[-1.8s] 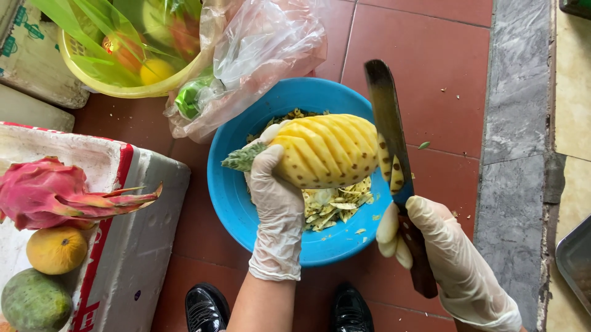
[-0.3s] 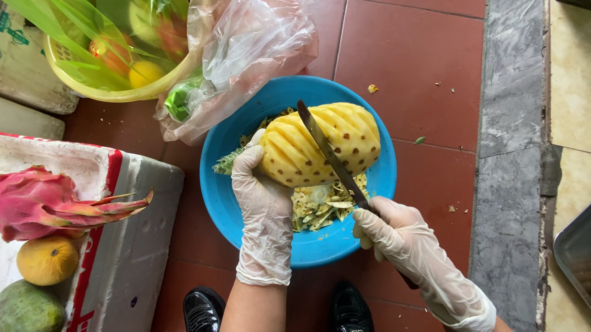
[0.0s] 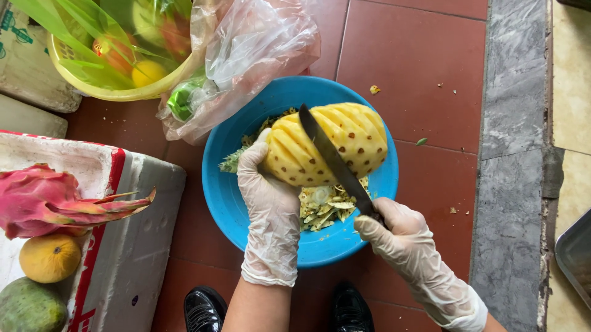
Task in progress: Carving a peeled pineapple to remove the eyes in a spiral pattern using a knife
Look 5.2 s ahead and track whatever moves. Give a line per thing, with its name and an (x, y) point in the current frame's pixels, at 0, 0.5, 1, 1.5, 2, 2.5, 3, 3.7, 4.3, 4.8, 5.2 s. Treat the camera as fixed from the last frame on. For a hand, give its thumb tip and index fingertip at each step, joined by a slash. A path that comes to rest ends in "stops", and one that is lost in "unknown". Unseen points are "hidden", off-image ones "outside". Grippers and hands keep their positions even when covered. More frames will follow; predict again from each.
peeled pineapple: (323, 145) (319, 149) (321, 151) (329, 154) (327, 155) (312, 149) (311, 148) (323, 150) (321, 147) (318, 150) (322, 152)
knife with wooden handle: (361, 198) (384, 203) (381, 204) (378, 194) (415, 166) (378, 207) (378, 208) (374, 202) (384, 191) (388, 200) (386, 196)
left hand: (263, 148)/(267, 128) (265, 146)/(268, 141) (265, 147)/(269, 141) (274, 148)/(275, 136) (275, 152)/(276, 136) (260, 149)/(261, 148) (260, 149)/(261, 147) (266, 151)/(270, 131) (264, 148)/(270, 133) (265, 148)/(269, 139) (271, 149)/(274, 141)
right hand: (361, 220)/(376, 228) (401, 210)/(374, 259) (397, 212)/(374, 262) (391, 198)/(371, 251) (432, 185)/(392, 228) (379, 226)/(388, 244) (379, 226)/(383, 242) (375, 216)/(376, 245) (394, 219)/(376, 247) (403, 212)/(380, 257) (402, 210)/(378, 254)

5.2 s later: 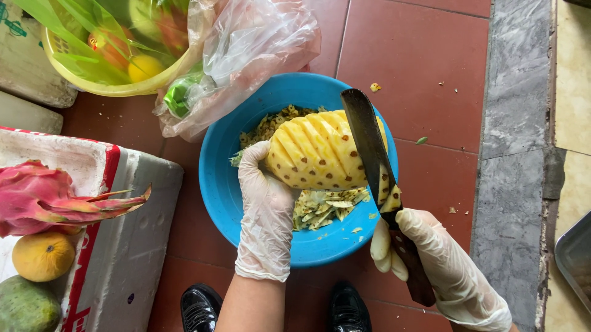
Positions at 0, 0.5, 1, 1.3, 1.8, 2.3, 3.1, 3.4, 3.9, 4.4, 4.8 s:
peeled pineapple: (321, 150) (317, 143) (329, 156) (312, 149) (310, 148) (315, 152) (315, 152) (318, 150) (319, 153) stops
knife with wooden handle: (387, 197) (383, 190) (406, 159) (402, 200) (387, 209) (384, 208) (376, 203) (375, 196) (404, 207) (398, 208) (394, 208)
left hand: (270, 147)/(272, 139) (261, 143)/(266, 129) (279, 151)/(280, 128) (259, 147)/(262, 143) (257, 146)/(263, 138) (266, 148)/(272, 137) (257, 143)/(266, 127) (258, 140)/(266, 121) (269, 143)/(272, 135) stops
right hand: (403, 212)/(378, 256) (399, 206)/(374, 253) (421, 178)/(384, 223) (408, 221)/(397, 248) (391, 230)/(400, 243) (387, 230)/(390, 235) (379, 223)/(383, 251) (378, 222)/(378, 236) (419, 220)/(398, 267) (413, 226)/(398, 268) (406, 220)/(390, 264)

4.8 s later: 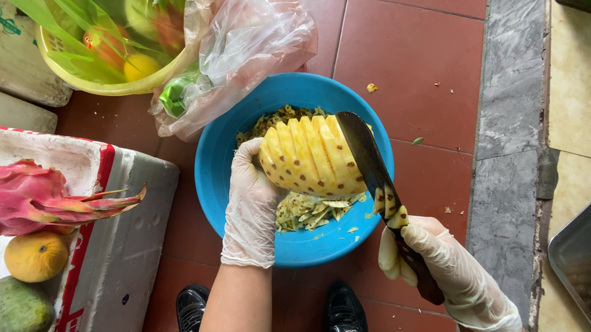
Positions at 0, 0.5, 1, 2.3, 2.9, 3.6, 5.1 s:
peeled pineapple: (315, 156) (313, 158) (299, 152) (302, 156) (340, 171) (332, 180) (334, 172)
knife with wooden handle: (390, 207) (373, 199) (398, 181) (498, 258) (418, 150) (444, 153) (351, 220)
left hand: (265, 141)/(271, 134) (264, 139)/(264, 138) (249, 147)/(250, 147) (250, 150)/(250, 150) (285, 151)/(288, 138) (302, 173)/(292, 149) (297, 174)/(283, 152)
right hand: (401, 220)/(385, 263) (381, 204)/(373, 261) (404, 195)/(385, 236) (487, 260)/(471, 271) (399, 176)/(387, 168) (451, 163)/(399, 174) (348, 241)/(367, 258)

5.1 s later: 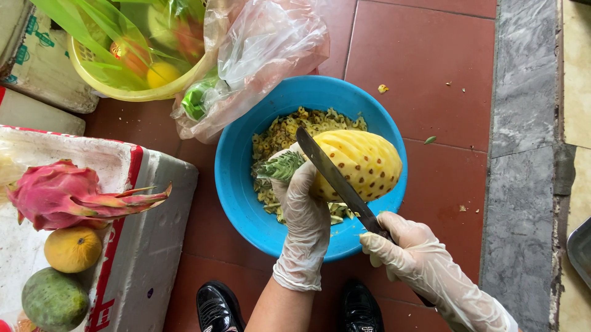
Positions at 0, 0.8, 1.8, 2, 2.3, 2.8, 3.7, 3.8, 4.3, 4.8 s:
peeled pineapple: (349, 166) (360, 170) (364, 171) (369, 175) (361, 175) (346, 167) (346, 168) (349, 169) (358, 178) (341, 160)
knife with wooden handle: (365, 214) (381, 208) (387, 209) (387, 200) (390, 189) (384, 222) (395, 216) (392, 218) (388, 202) (372, 227)
left hand: (313, 168)/(300, 149) (326, 167)/(316, 146) (326, 166)/(320, 144) (336, 169)/(331, 147) (347, 172)/(332, 149) (336, 166)/(314, 150) (336, 170)/(314, 148) (336, 170)/(313, 149) (349, 178)/(327, 154) (302, 150)/(292, 137)
right hand: (363, 234)/(382, 250) (391, 240)/(374, 261) (402, 211)/(379, 265) (400, 200)/(378, 256) (404, 195)/(377, 243) (386, 240)/(389, 261) (407, 223)/(388, 271) (406, 221)/(388, 272) (397, 197)/(382, 253) (371, 245)/(374, 262)

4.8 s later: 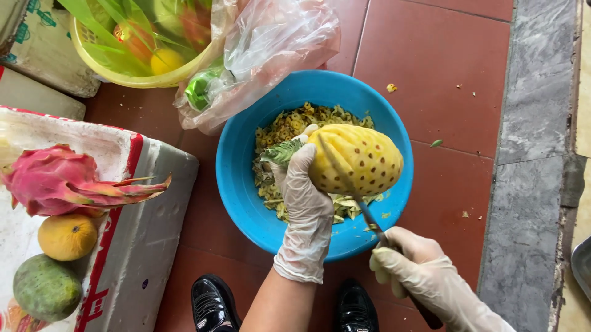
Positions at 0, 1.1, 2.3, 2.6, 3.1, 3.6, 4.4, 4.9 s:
peeled pineapple: (350, 160) (351, 149) (356, 156) (363, 158) (364, 160) (329, 144) (349, 144) (353, 139)
knife with wooden handle: (377, 231) (366, 209) (385, 215) (385, 210) (389, 183) (404, 224) (367, 211) (369, 208)
left hand: (310, 148)/(300, 133) (322, 150)/(320, 148) (318, 145)/(305, 133) (327, 149)/(307, 139) (340, 155)/(324, 138) (288, 142)/(281, 134) (292, 142)/(294, 140) (292, 149)/(295, 130)
right hand: (375, 249)/(378, 266) (360, 223)/(375, 244) (399, 220)/(375, 263) (397, 213)/(375, 261) (397, 194)/(373, 234) (415, 233)/(390, 266) (365, 228)/(381, 244) (367, 225)/(386, 237)

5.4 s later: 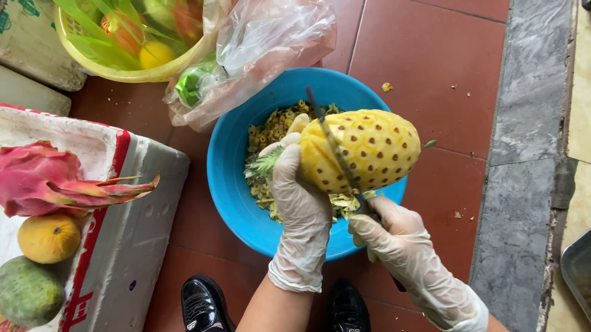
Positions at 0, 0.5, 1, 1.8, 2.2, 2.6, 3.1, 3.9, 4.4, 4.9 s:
peeled pineapple: (356, 151) (347, 154) (350, 155) (363, 159) (341, 154) (336, 151) (335, 152) (355, 156) (343, 160) (344, 159)
knife with wooden handle: (356, 190) (377, 204) (375, 207) (374, 185) (387, 220) (365, 219) (365, 218) (368, 202) (395, 217) (389, 217)
left hand: (296, 150)/(298, 128) (284, 141)/(290, 140) (285, 142)/(289, 140) (315, 153)/(311, 138) (287, 150)/(294, 134) (282, 154)/(281, 137) (286, 160)/(282, 141) (313, 176)/(305, 148) (293, 164)/(291, 143) (290, 165)/(288, 143)
right hand: (354, 217)/(358, 225) (383, 220)/(365, 256) (386, 216)/(364, 259) (388, 190)/(363, 238) (385, 235)/(381, 255) (365, 240)/(375, 257) (364, 239)/(374, 257) (367, 219)/(369, 247) (412, 225)/(382, 275) (405, 220)/(379, 272)

